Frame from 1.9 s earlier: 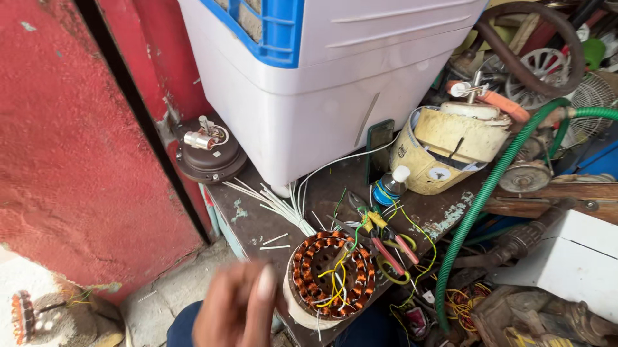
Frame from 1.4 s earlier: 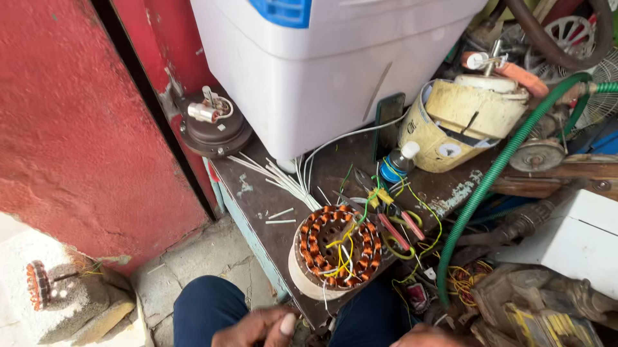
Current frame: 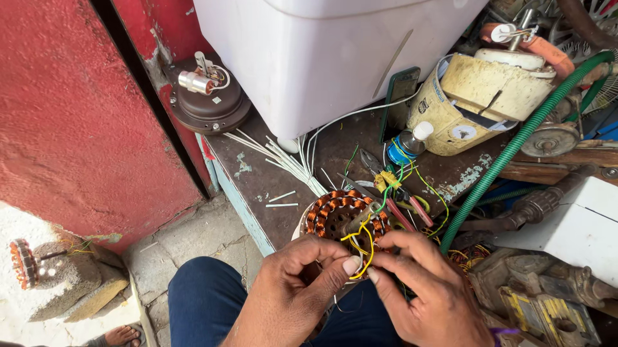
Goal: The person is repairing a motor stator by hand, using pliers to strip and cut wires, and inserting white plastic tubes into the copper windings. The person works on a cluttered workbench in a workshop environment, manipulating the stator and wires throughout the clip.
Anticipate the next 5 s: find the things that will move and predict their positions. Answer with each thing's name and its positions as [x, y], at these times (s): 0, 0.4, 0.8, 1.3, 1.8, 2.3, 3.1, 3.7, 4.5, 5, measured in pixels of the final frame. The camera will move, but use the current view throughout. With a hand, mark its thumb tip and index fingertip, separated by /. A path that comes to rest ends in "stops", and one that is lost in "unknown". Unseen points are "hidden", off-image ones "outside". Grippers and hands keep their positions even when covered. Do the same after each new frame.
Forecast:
copper-wound motor stator with lead wires: [346, 229] [333, 239] [338, 232] [337, 229] [344, 230] [345, 232] [336, 248] [345, 234] stops
yellow-handled scissors: [406, 207] [406, 207] [406, 207] [406, 207] [406, 207] [406, 207] [406, 207] [395, 211] [396, 221] hidden
short white plastic tube: [282, 196] [282, 196] [282, 196] [282, 196] [282, 196] [282, 196] [282, 196] [282, 196] [282, 196] [296, 209]
left hand: [349, 265]/[350, 267] [363, 249]/[360, 249] [357, 232]/[358, 232] [357, 233]/[355, 228] [349, 229]/[350, 237] [293, 248]/[298, 250] [258, 258]/[259, 234] [211, 291]/[201, 262] [243, 286]/[227, 263] [289, 226]/[285, 212]
right hand: [375, 273]/[376, 255] [359, 260]/[361, 251] [361, 249]/[358, 237] [362, 255]/[349, 232] [351, 264]/[353, 251] [384, 277]/[391, 256] [407, 259]/[383, 224] [397, 235]/[406, 212] [402, 243]/[411, 214] [425, 253]/[424, 219]

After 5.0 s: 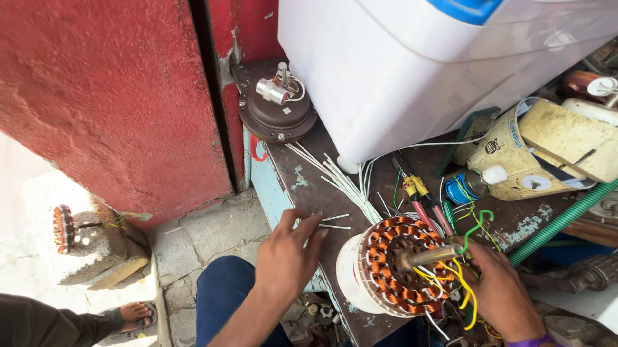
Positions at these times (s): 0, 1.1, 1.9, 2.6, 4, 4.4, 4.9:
copper-wound motor stator with lead wires: [408, 265] [408, 265] [408, 256] [399, 254] [399, 249] [406, 247] [376, 271]
short white plastic tube: [334, 218] [312, 261] [464, 282] hidden [451, 307] [449, 294] [449, 286]
left hand: [322, 233]/[318, 218] [286, 266]/[286, 267] [379, 294]/[381, 278] [394, 298]/[416, 260] [383, 278]/[391, 274] [396, 273]/[413, 271] outside
right hand: [457, 274]/[460, 238] outside/[493, 328] [446, 293]/[449, 249] [431, 269]/[426, 269] [424, 277]/[415, 273] [423, 266]/[414, 255] unknown

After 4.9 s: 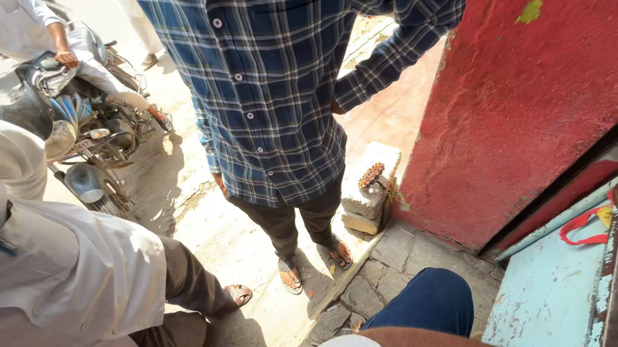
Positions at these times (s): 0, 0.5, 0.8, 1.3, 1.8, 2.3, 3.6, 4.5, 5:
left hand: [444, 289]/[462, 283] outside outside outside outside outside outside outside unknown

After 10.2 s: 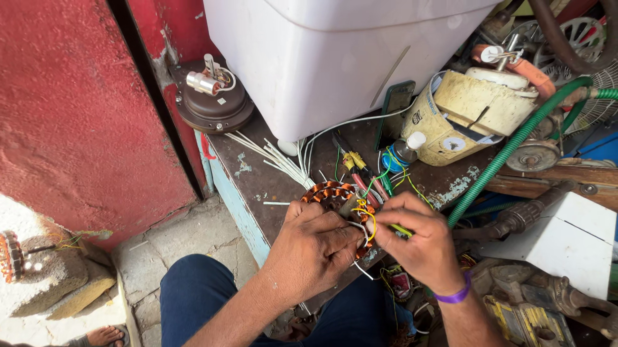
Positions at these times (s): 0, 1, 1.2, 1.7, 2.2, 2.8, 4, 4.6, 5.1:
copper-wound motor stator with lead wires: [337, 221] [338, 225] [336, 226] [338, 222] [345, 223] [336, 217] [360, 233] stops
short white plastic tube: [358, 227] [357, 230] [357, 231] [359, 227] [362, 228] [356, 223] hidden [375, 236] [375, 236]
left hand: [354, 253]/[362, 236] [356, 254]/[358, 241] [355, 253]/[358, 240] [354, 249]/[358, 236] [359, 255]/[358, 240] [354, 243]/[356, 230] [196, 320]/[221, 319] [189, 337]/[213, 326] outside/[47, 307]
right hand: [373, 238]/[374, 230] [368, 245]/[371, 238] [367, 244]/[370, 236] [366, 241]/[368, 234] [372, 236]/[372, 232] [386, 259]/[384, 230] [408, 294]/[298, 232] [348, 304]/[276, 307] [305, 298]/[272, 316]

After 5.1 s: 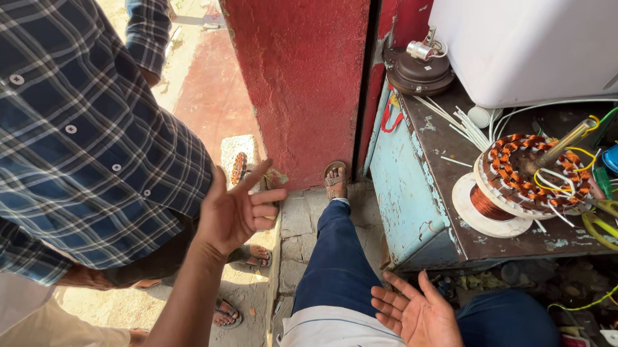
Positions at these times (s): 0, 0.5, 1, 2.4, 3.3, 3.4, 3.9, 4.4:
copper-wound motor stator with lead wires: [534, 173] [534, 173] [509, 167] [500, 172] [501, 173] [504, 169] stops
short white plastic tube: [557, 177] [557, 177] hidden hidden [526, 178] stops
left hand: [225, 171]/[270, 170] [411, 194]/[411, 156] [517, 208]/[532, 188] [523, 207]/[507, 196] [517, 208]/[517, 203] [513, 208]/[517, 204] stops
right hand: [425, 272]/[385, 277] [473, 336]/[461, 324] [545, 237]/[566, 209] [531, 222]/[537, 212] [532, 213]/[535, 209] [537, 214]/[540, 211] [537, 214]/[537, 214] outside/[611, 212]

